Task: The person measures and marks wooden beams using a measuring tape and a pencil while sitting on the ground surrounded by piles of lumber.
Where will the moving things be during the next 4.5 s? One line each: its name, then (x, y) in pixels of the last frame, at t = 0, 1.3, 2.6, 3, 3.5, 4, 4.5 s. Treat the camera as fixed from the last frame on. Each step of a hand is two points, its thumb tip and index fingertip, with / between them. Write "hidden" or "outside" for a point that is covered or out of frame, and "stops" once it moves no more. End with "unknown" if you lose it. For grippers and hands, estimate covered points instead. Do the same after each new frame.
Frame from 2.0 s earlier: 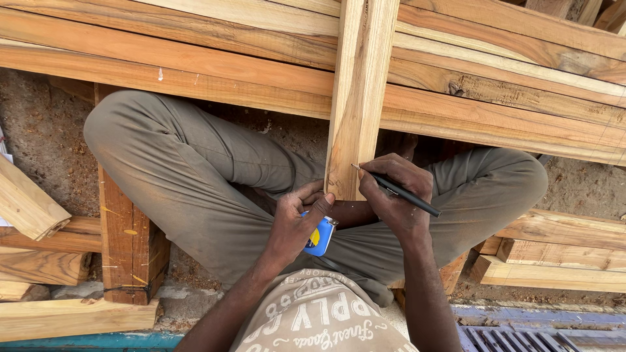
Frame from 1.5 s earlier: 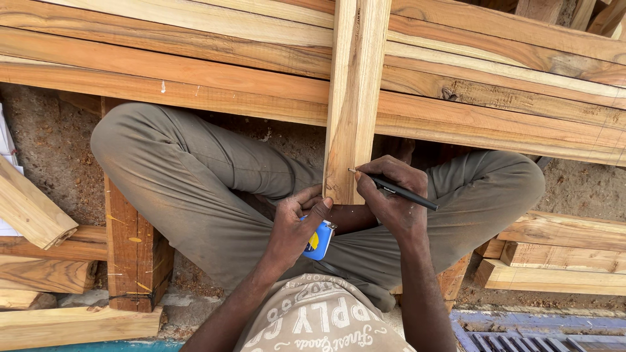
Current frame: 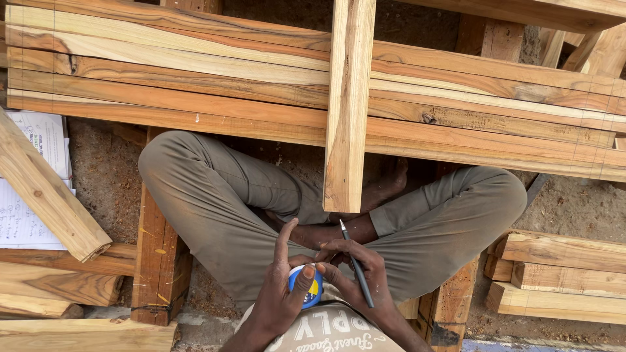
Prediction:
blue tape measure: (305, 286) (292, 188) (286, 183) (280, 181) (273, 179) stops
black pen: (357, 265) (374, 206) (386, 202) (368, 196) (365, 184) (367, 180) (369, 178)
left hand: (312, 260)/(298, 220) (316, 192)/(309, 179) (313, 188)/(313, 177) (306, 186)/(306, 178) (299, 183)/(300, 175) stops
right hand: (318, 269)/(321, 249) (347, 188)/(359, 185) (359, 185)/(363, 174) (344, 178)/(348, 172) (332, 174)/(338, 168) stops

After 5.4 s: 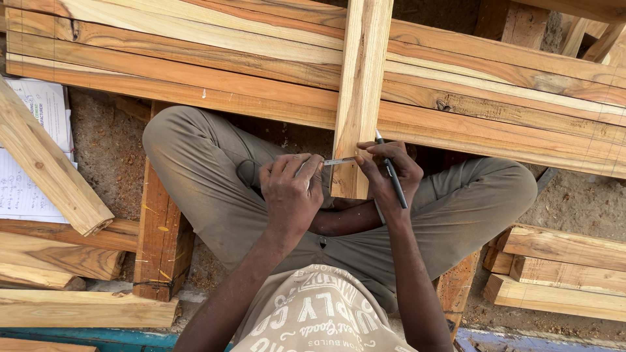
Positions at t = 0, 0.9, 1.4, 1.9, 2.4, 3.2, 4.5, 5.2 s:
blue tape measure: (296, 173) (414, 187) (398, 172) (398, 166) (396, 164) stops
black pen: (391, 170) (422, 184) (407, 170) (406, 163) (403, 161) (402, 165) stops
left hand: (317, 171)/(318, 158) (340, 175)/(338, 185) (358, 170)/(348, 158) (356, 163)/(348, 161) stops
right hand: (359, 158)/(369, 151) (395, 183)/(401, 173) (381, 165)/(387, 157) (380, 157)/(385, 151) (378, 156)/(384, 153) stops

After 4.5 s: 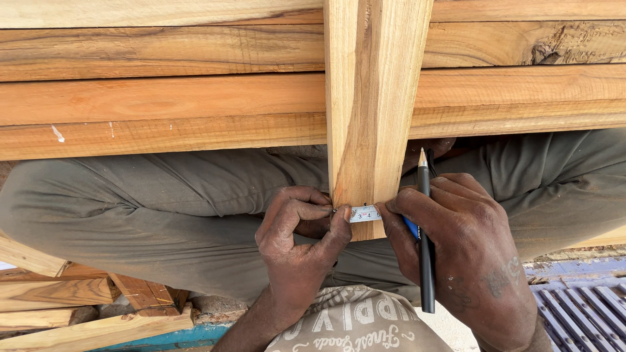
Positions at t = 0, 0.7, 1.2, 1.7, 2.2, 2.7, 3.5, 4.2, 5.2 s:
blue tape measure: (413, 229) (413, 230) (412, 231) (410, 230) (409, 231) (406, 232) outside (258, 265) (261, 244)
black pen: (425, 231) (425, 232) (425, 233) (423, 234) (421, 234) (420, 235) outside (412, 273) (367, 269)
left hand: (349, 212)/(328, 216) (348, 211)/(327, 216) (349, 212)/(328, 215) (349, 213)/(327, 214) (349, 216)/(326, 202) (347, 217)/(324, 203) outside/(346, 322) (283, 263)/(275, 251) (302, 246)/(290, 230)
right hand: (385, 217)/(394, 213) (383, 217)/(394, 213) (386, 218)/(397, 217) (383, 222)/(397, 220) (378, 222)/(392, 223) (377, 221)/(394, 224) (353, 332)/(354, 317) (378, 249)/(382, 232) (310, 258)/(362, 227)

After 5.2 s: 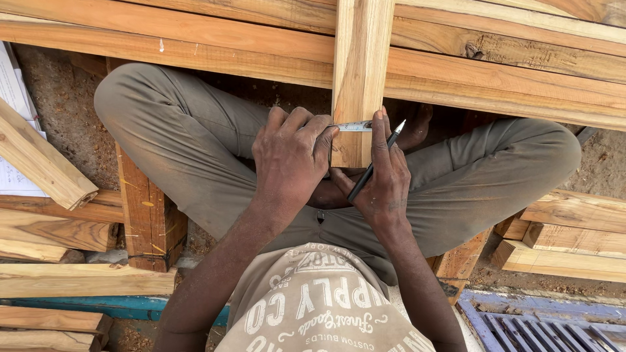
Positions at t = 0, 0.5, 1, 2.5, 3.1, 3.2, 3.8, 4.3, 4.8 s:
black pen: (377, 161) (389, 158) (398, 160) stops
right hand: (329, 166)/(381, 114) (343, 173)/(380, 112) (367, 137)/(372, 127) (369, 132)/(369, 125) (368, 140)/(371, 128) (366, 140)/(371, 129) (367, 136)/(371, 126) stops

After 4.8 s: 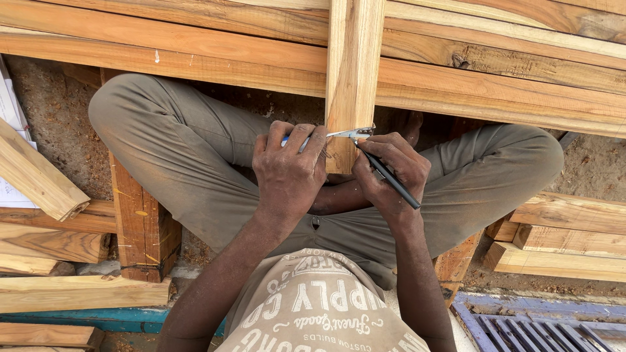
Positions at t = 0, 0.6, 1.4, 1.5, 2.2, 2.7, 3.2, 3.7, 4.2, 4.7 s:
blue tape measure: (292, 142) (293, 143) (280, 141) stops
black pen: (388, 175) (398, 174) (389, 155) (388, 153) stops
left hand: (322, 148)/(322, 133) (321, 148)/(322, 134) (311, 138)/(305, 131) (304, 139)/(305, 135) (308, 139)/(303, 129) stops
right hand: (362, 151)/(364, 143) (364, 152)/(366, 145) (357, 134)/(357, 132) (355, 134)/(358, 131) (353, 131)/(357, 130) stops

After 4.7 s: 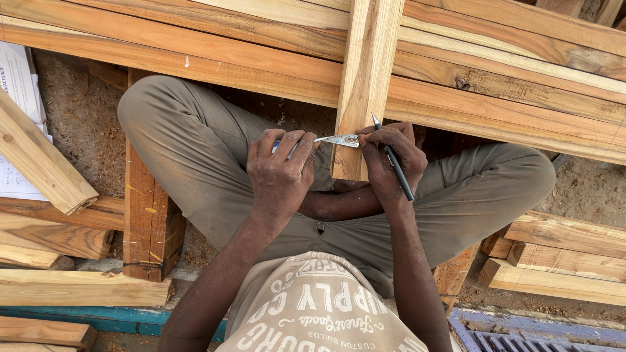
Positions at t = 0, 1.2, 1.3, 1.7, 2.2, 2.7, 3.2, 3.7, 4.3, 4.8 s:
blue tape measure: (284, 147) (418, 187) (419, 180) (425, 168) (420, 168) (419, 167) (418, 167) (432, 165) (433, 176) (410, 180)
black pen: (393, 158) (431, 188) (431, 179) (434, 167) (429, 167) (429, 169) (427, 169) (445, 179) (454, 194) (428, 168)
left hand: (313, 149)/(310, 137) (354, 191)/(358, 190) (353, 177)/(341, 157) (369, 167)/(357, 146) (364, 163)/(356, 154) (363, 166)/(353, 157) (360, 162)/(354, 156) (361, 173)/(358, 157) (362, 179)/(362, 168) (349, 160)/(346, 151)
right hand: (358, 138)/(366, 139) (397, 179)/(400, 175) (400, 173)/(404, 166) (403, 158)/(405, 150) (399, 160)/(405, 154) (399, 163)/(403, 158) (395, 162)/(401, 159) (404, 170)/(411, 163) (409, 189)/(411, 178) (391, 163)/(396, 159)

